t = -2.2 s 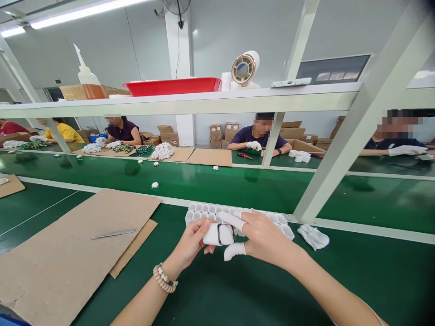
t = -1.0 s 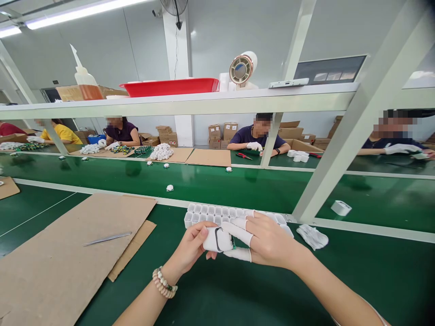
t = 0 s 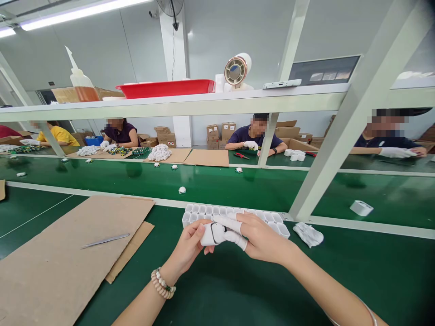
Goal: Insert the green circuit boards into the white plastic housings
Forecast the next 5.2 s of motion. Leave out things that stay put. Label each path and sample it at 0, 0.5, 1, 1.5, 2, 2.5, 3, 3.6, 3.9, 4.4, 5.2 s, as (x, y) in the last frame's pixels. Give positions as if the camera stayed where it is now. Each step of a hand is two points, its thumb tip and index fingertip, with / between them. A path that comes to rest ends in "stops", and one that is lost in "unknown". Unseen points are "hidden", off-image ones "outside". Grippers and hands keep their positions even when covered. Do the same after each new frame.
white plastic housing: (208, 235) (209, 240) (214, 246) (218, 249) (217, 244) (218, 238) (218, 241) (215, 238) (214, 242) (208, 240) (231, 266)
green circuit board with white cap: (218, 233) (217, 240) (219, 248) (220, 249) (215, 245) (214, 240) (216, 243) (215, 239) (214, 243) (210, 240) (232, 266)
green circuit board with white cap: (182, 190) (182, 190) (182, 190) (182, 190) (182, 190) (182, 190) (182, 190) (182, 190) (243, 194) (235, 218) hidden
left hand: (205, 223)/(216, 225) (205, 228)/(216, 228) (209, 235)/(220, 237) (211, 233)/(223, 242) (211, 225)/(221, 236) (210, 262)/(220, 233) (227, 266)/(223, 232) (225, 261)/(220, 230) (226, 260)/(220, 230) (225, 265)/(217, 229) (236, 298)/(245, 257)
right hand: (228, 234)/(221, 233) (218, 246)/(208, 213) (220, 259)/(208, 226) (219, 261)/(208, 241) (218, 250)/(210, 235) (218, 246)/(213, 222) (214, 248)/(203, 215) (217, 232)/(209, 208) (234, 192)/(234, 188) (230, 221)/(232, 219) (227, 291)/(227, 268)

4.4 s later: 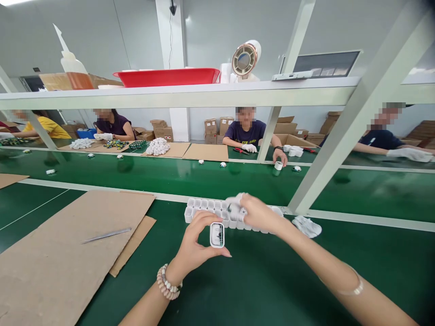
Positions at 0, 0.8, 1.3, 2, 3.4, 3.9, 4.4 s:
white plastic housing: (217, 235) (250, 263) (253, 264) (255, 261) (251, 230) (239, 184) (288, 198)
green circuit board with white cap: (217, 235) (238, 259) (240, 263) (237, 260) hidden hidden hidden
green circuit board with white cap: (243, 213) hidden hidden hidden (228, 265) stops
left hand: (232, 258)/(224, 223) (243, 289)/(251, 250) (244, 293)/(254, 255) (241, 290)/(250, 249) (192, 202)/(195, 204) (188, 223)/(188, 216) (184, 218)/(184, 218)
right hand: (233, 215)/(234, 213) (235, 283)/(233, 261) (237, 288)/(236, 264) (243, 268)/(233, 252) (245, 213)/(238, 226) (232, 184)/(235, 181) (238, 260)/(222, 241)

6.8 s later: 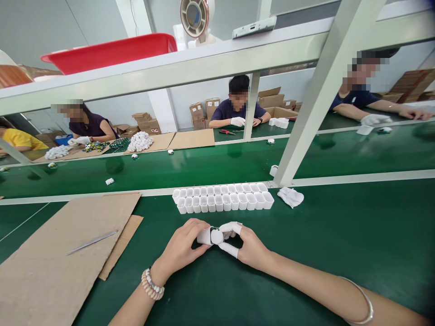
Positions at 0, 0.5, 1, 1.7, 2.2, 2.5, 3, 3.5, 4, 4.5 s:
green circuit board with white cap: (216, 236) (217, 237) (221, 248) (221, 256) (221, 255) (220, 249) (221, 254) (221, 254) (221, 255) (224, 259)
white plastic housing: (205, 236) (207, 237) (215, 250) (215, 252) (215, 251) (216, 249) (219, 253) (220, 254) (220, 255) (223, 260)
left hand: (208, 245)/(211, 229) (213, 247)/(212, 228) (216, 254)/(199, 246) (211, 260)/(201, 254) (212, 259)/(200, 256) (214, 255)/(201, 258) (216, 257)/(203, 264) (223, 261)/(207, 266) (221, 262)/(204, 263) (225, 269)/(224, 266)
right hand: (221, 246)/(218, 234) (224, 237)/(219, 213) (228, 248)/(216, 234) (224, 265)/(214, 256) (225, 263)/(216, 255) (225, 260)/(214, 215) (225, 267)/(211, 230) (222, 265)/(214, 233) (222, 267)/(210, 229) (222, 268)/(209, 234)

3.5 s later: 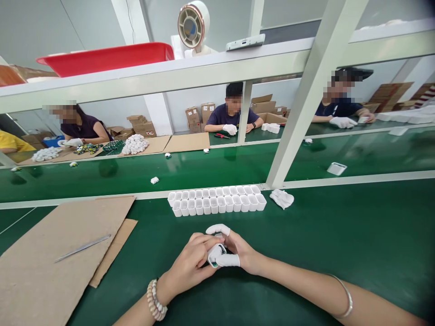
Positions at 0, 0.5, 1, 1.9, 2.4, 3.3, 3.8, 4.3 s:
green circuit board with white cap: (216, 255) (216, 256) (218, 260) (212, 258) (214, 262) (210, 249) (209, 247) (201, 239)
white plastic housing: (215, 255) (215, 257) (218, 261) (208, 262) (209, 266) (205, 253) (204, 250) (197, 241)
left hand: (218, 262)/(202, 267) (215, 264)/(199, 265) (219, 270)/(219, 267) (209, 261)/(198, 261) (214, 268)/(202, 267) (205, 252)/(195, 255) (205, 252)/(194, 253) (205, 252)/(198, 234)
right hand: (217, 266)/(209, 235) (217, 268)/(205, 231) (217, 269)/(204, 236) (218, 261)/(211, 252) (216, 264)/(215, 258) (277, 188)/(273, 183) (247, 175)/(248, 170) unknown

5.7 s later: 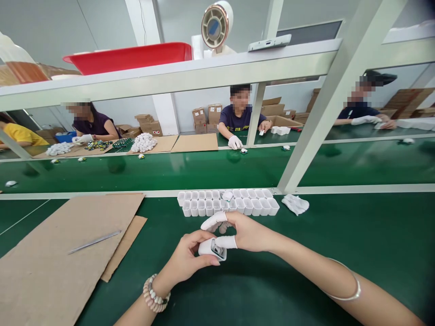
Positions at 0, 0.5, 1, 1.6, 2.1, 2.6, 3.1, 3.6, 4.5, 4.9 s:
green circuit board with white cap: (217, 249) (210, 241) stops
white plastic housing: (212, 250) (206, 243) stops
left hand: (220, 263)/(218, 244) (213, 254)/(210, 238) (216, 259)/(213, 242) (211, 251)/(211, 237) (213, 253)/(206, 236) (213, 253)/(205, 239) (215, 256)/(207, 241) (214, 254)/(206, 241) stops
right hand: (214, 246)/(202, 230) (215, 236)/(207, 221) (217, 239)/(209, 228) (220, 228)/(213, 229) (226, 242)/(221, 242) (220, 239)/(216, 242) (216, 238)/(214, 241) (214, 237)/(212, 238) (223, 240)/(212, 241) (221, 240)/(215, 240)

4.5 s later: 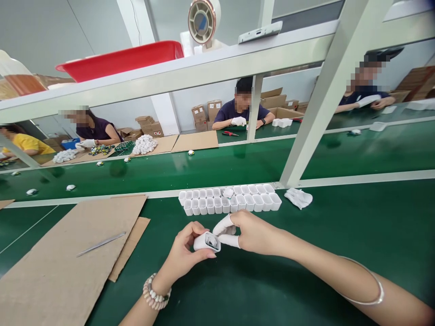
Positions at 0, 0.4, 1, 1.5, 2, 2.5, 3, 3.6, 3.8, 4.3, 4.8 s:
green circuit board with white cap: (212, 241) (212, 240) (213, 241) (215, 244) (216, 246) (216, 247) (216, 249) (212, 246) (210, 243) (205, 240) (204, 239)
left hand: (214, 254)/(205, 239) (215, 253)/(203, 239) (215, 254)/(205, 240) (217, 257)/(208, 241) (215, 257)/(210, 240) (215, 259)/(209, 242) (217, 261)/(207, 243) (210, 257)/(206, 241) (208, 254)/(203, 238) (203, 251)/(200, 234) (202, 250)/(198, 234)
right hand: (222, 238)/(212, 240) (221, 238)/(215, 238) (218, 236)/(217, 235) (216, 237)/(217, 236) (220, 238)/(217, 237) (216, 238)/(214, 233) (224, 244)/(224, 246) (224, 244)/(208, 242) (221, 249)/(203, 244) (217, 252)/(199, 242) (216, 254)/(198, 243)

